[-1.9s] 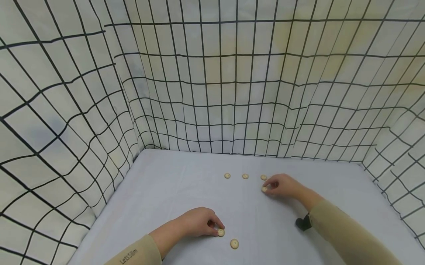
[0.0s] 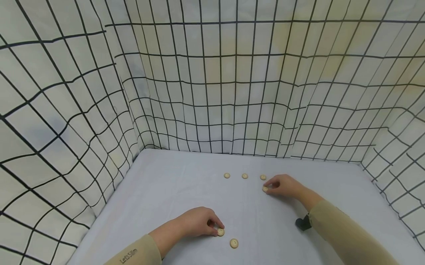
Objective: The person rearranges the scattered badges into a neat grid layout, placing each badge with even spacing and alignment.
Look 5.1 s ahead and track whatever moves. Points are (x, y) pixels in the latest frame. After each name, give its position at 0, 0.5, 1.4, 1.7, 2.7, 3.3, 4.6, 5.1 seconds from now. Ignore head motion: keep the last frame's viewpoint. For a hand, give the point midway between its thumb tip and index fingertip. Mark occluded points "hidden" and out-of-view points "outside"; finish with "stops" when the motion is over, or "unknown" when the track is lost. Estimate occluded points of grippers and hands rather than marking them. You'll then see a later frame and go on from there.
round cream badge: (234, 243) (234, 243) (234, 243) (234, 243) (233, 243) (234, 243) (238, 228) (243, 209)
right hand: (257, 189) (256, 189) (245, 205) (238, 218) (224, 241) (225, 242) (229, 228) (234, 209)

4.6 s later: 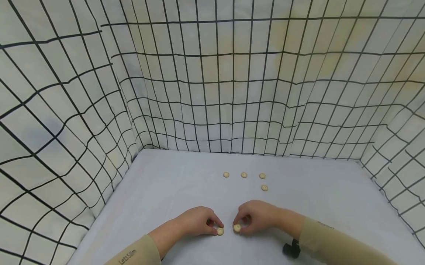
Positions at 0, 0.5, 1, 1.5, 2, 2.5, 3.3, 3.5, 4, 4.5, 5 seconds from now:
round cream badge: (237, 227) (242, 208) (245, 193) (245, 187) stops
right hand: (228, 228) (233, 209) (237, 194) (237, 187) (236, 186) (236, 187) (236, 186) (236, 186) (239, 184) (247, 183) (254, 186)

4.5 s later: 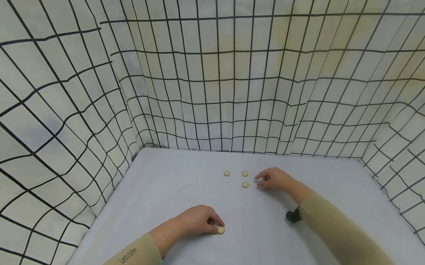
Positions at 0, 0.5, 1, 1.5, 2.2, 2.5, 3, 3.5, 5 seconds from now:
round cream badge: (221, 230) (221, 230) (221, 230) (222, 230) (222, 230) (222, 230) (220, 230) (218, 221) (221, 184)
left hand: (213, 229) (213, 229) (213, 229) (214, 229) (214, 231) (214, 231) (213, 230) (211, 221) (214, 183)
right hand: (248, 182) (255, 185) stops

